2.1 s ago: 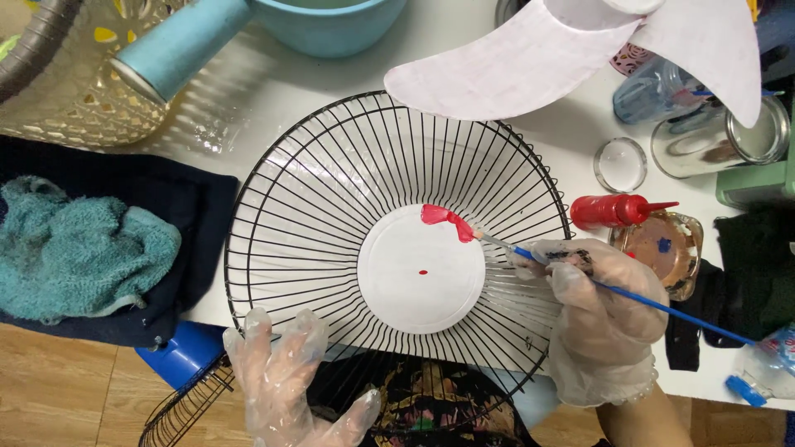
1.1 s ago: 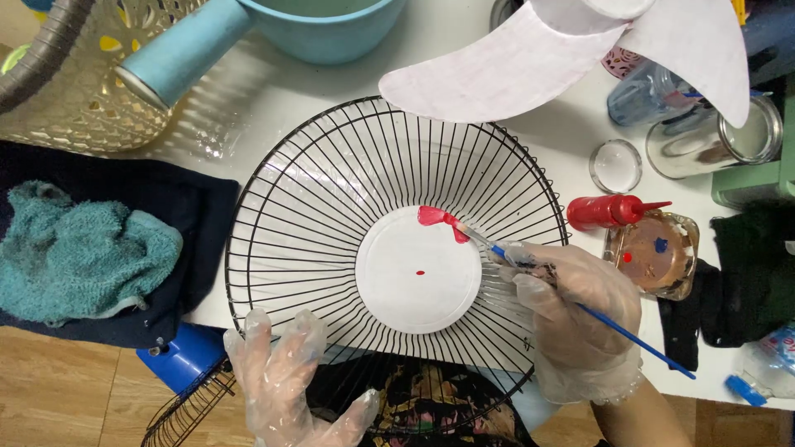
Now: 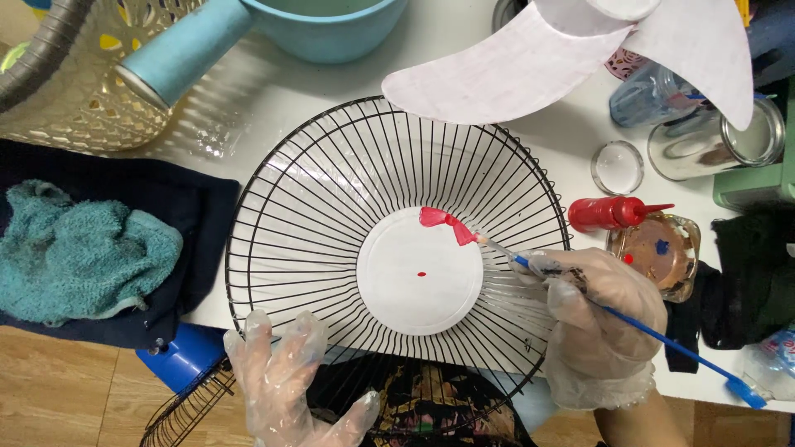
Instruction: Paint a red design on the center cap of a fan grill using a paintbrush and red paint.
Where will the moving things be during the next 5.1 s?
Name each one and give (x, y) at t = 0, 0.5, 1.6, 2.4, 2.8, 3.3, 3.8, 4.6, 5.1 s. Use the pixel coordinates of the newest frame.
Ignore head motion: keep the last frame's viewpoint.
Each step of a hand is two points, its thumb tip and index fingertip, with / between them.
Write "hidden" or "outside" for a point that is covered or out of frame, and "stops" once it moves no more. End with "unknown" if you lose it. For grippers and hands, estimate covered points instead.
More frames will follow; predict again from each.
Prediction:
blue-handled paintbrush: (617, 314) (716, 348) (710, 336) (569, 196) (567, 197) (569, 197) (590, 198) (574, 205) (572, 205)
left hand: (370, 395)/(311, 354) (368, 397)/(313, 361) (379, 395)/(323, 364) (378, 389)/(321, 343) (382, 386)/(328, 339) stops
right hand: (556, 270)/(547, 277) (721, 335)/(652, 293) (720, 329)/(720, 337) (536, 195)/(549, 187) (531, 195)/(552, 186) (533, 195)/(549, 189) (553, 193)/(582, 183) (535, 202)/(552, 194) (531, 203)/(548, 192)

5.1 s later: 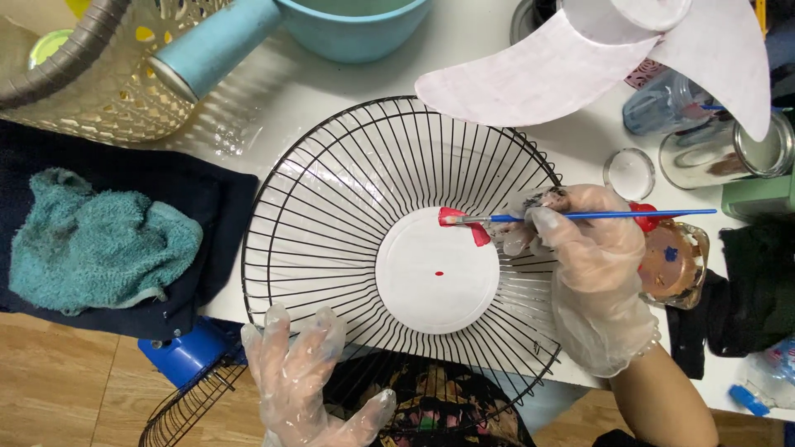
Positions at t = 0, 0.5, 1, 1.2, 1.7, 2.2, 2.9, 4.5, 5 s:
blue-handled paintbrush: (581, 216) (591, 215) (602, 213) (585, 217) (588, 211) (591, 210) (589, 208) (724, 330) (778, 317)
right hand: (540, 213)/(557, 202) (547, 207)/(562, 203) (562, 202)/(583, 203) (540, 211)/(554, 208) (544, 203)/(564, 200) (552, 200)/(572, 199) (551, 198)/(577, 194) (721, 336)/(695, 303) (757, 294)/(764, 306)

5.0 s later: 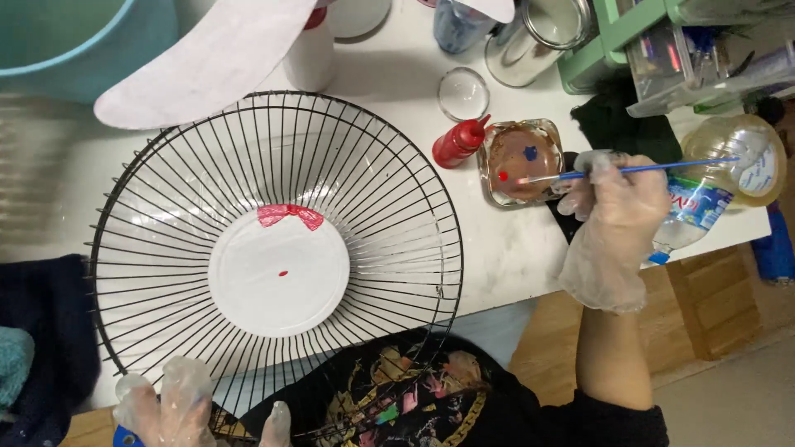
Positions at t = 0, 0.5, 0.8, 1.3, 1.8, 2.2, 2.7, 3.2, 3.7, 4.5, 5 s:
blue-handled paintbrush: (624, 170) (603, 162) (607, 164) (570, 210) (399, 154) (394, 154) (402, 152) (401, 149) (395, 154) (389, 158) (403, 154)
right hand: (601, 157)/(612, 164) (575, 153)/(585, 161) (577, 155)/(588, 160) (529, 206)/(518, 207) (350, 159)/(377, 157) (349, 163)/(371, 162) (358, 159)/(384, 159) (358, 154)/(385, 155) (354, 157)/(379, 161) (349, 168)/(374, 154) (363, 159)/(387, 156)

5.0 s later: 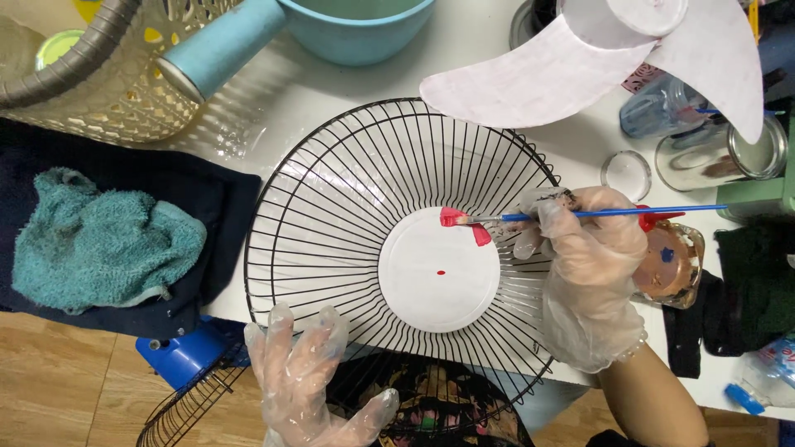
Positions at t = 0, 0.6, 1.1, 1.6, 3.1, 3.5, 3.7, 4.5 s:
blue-handled paintbrush: (591, 214) (699, 288) (772, 311) (789, 328) (779, 352) (607, 223) (592, 215) (589, 217)
left hand: (387, 389)/(335, 345) (391, 390)/(342, 340) (253, 321)/(279, 324) (392, 381)/(337, 338) (414, 381)/(355, 352) (390, 392)/(341, 345) stops
right hand: (546, 201)/(572, 209) (703, 263)/(677, 271) (744, 285)/(759, 301) (759, 299)/(769, 313) (747, 318)/(743, 324) (553, 204)/(574, 221) (535, 198)/(563, 212) (529, 206)/(565, 215)

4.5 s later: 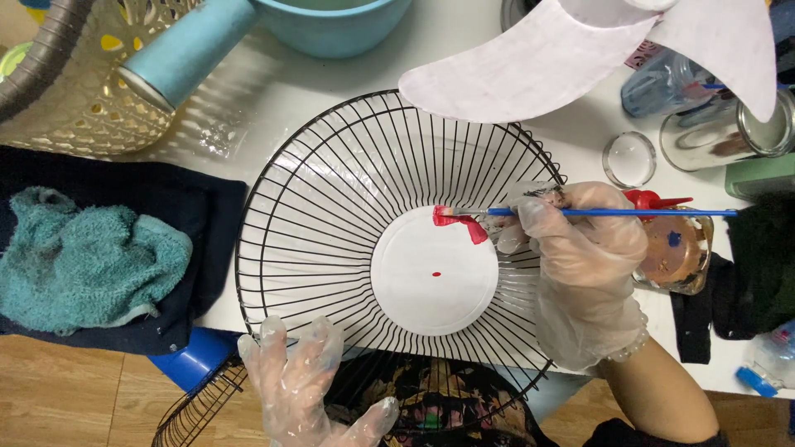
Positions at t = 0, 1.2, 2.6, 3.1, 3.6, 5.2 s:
blue-handled paintbrush: (589, 212) (596, 208) (751, 303) (748, 345) (609, 317) (592, 343)
right hand: (525, 203)/(563, 210) (541, 192)/(572, 202) (725, 276)/(736, 291) (769, 347)/(724, 318) (540, 277)/(533, 257) (534, 298)/(546, 277)

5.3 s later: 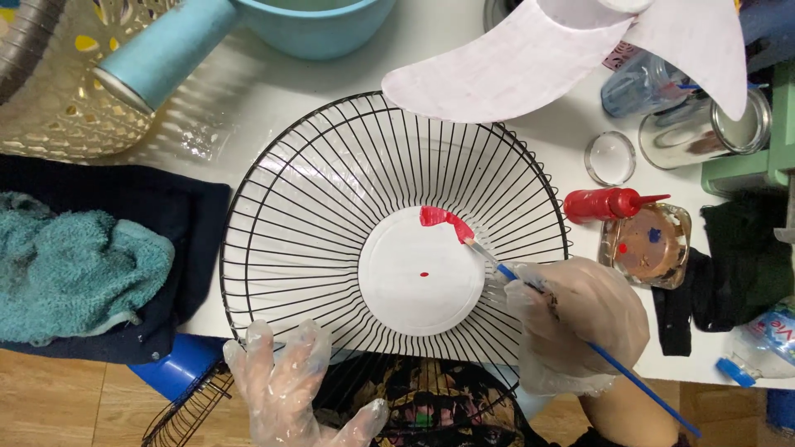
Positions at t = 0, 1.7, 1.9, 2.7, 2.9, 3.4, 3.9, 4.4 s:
blue-handled paintbrush: (583, 338) (730, 309) (724, 303) (610, 307) (600, 308) (600, 303) (614, 308) (654, 328)
right hand: (523, 292)/(532, 275) (696, 282)/(698, 284) (698, 283)/(703, 282) (526, 269)/(562, 274) (538, 270)/(563, 269) (540, 270)/(568, 268) (550, 264)/(557, 295) (614, 287)/(576, 267)

